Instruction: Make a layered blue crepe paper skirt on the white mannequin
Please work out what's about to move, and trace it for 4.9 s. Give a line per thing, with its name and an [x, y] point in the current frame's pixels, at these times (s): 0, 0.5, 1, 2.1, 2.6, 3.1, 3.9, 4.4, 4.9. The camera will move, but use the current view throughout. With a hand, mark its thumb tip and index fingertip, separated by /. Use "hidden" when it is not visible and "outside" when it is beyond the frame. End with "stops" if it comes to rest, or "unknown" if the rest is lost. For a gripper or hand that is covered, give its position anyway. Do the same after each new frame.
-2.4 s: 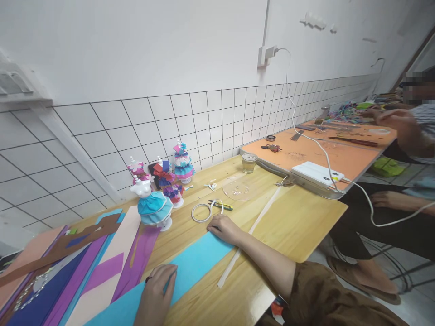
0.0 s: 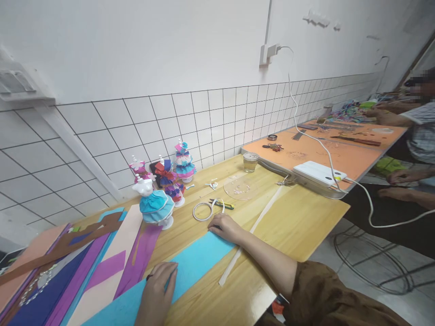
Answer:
long blue crepe paper strip: [169, 277] [169, 277] [169, 277] [165, 284] [165, 285] [164, 286] [164, 286] [161, 288] [161, 288]
left hand: [177, 271]/[179, 266] [176, 270]/[178, 266] [176, 271]/[179, 267] [164, 269]/[169, 256] [162, 268]/[168, 256] [160, 268]/[166, 257] [163, 268]/[168, 259] [171, 270]/[173, 260] [184, 277]/[184, 266]
right hand: [209, 229]/[209, 231] [209, 228]/[209, 231] [209, 234]/[209, 234] [216, 233]/[214, 233] [225, 225]/[221, 226] [227, 222]/[220, 224] [228, 222]/[220, 223] [227, 221]/[219, 223] [222, 223]/[215, 224]

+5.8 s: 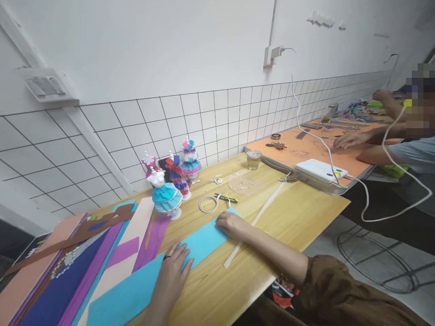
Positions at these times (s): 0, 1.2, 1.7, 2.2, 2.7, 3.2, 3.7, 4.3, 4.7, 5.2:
long blue crepe paper strip: [174, 263] [174, 263] [174, 263] [174, 263] [174, 263] [178, 257] [182, 256] [181, 252] [168, 263] [183, 260]
left hand: [191, 259]/[191, 251] [189, 258]/[191, 251] [188, 258]/[191, 251] [188, 257]/[190, 250] [192, 260]/[193, 253] [199, 267]/[195, 252] [199, 269]/[195, 250] [173, 260]/[179, 250] [157, 269]/[163, 259] [160, 256]/[162, 244]
right hand: [219, 226]/[217, 230] [235, 205]/[235, 205] [235, 198]/[232, 198] [233, 209]/[229, 208] [228, 213]/[234, 215] [232, 212]/[234, 212] [234, 209]/[234, 203] [237, 211]/[235, 198] [232, 222]/[232, 218] [237, 215]/[241, 218]

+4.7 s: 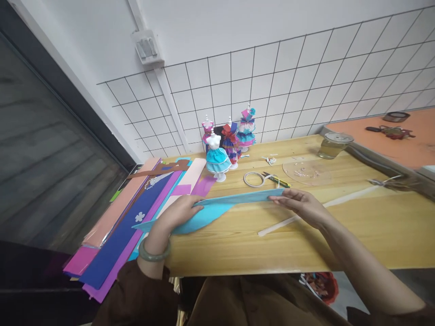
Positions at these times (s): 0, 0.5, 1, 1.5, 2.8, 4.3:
long blue crepe paper strip: [216, 205] [226, 210] [227, 211] [224, 210] [219, 211] [222, 212]
left hand: [204, 207]/[208, 203] [205, 201]/[207, 194] [233, 225]/[234, 218] [231, 219]/[232, 221] [230, 216]/[231, 219] [226, 213]/[230, 213]
right hand: [279, 200]/[279, 197] [286, 197]/[289, 202] [290, 197]/[290, 194] [294, 215]/[287, 207] [290, 204]/[289, 207] [287, 202]/[276, 194]

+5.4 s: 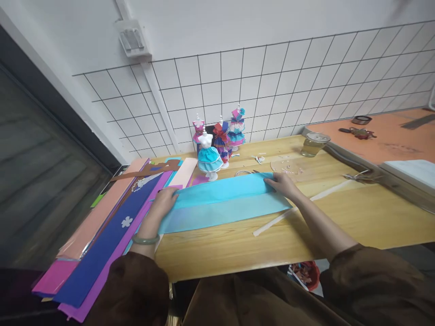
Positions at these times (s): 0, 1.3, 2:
left hand: [178, 194]/[181, 191] [204, 222]/[207, 227] [189, 223]/[196, 223]
right hand: [264, 179]/[269, 185] [246, 221]/[241, 209] [272, 206]/[269, 209]

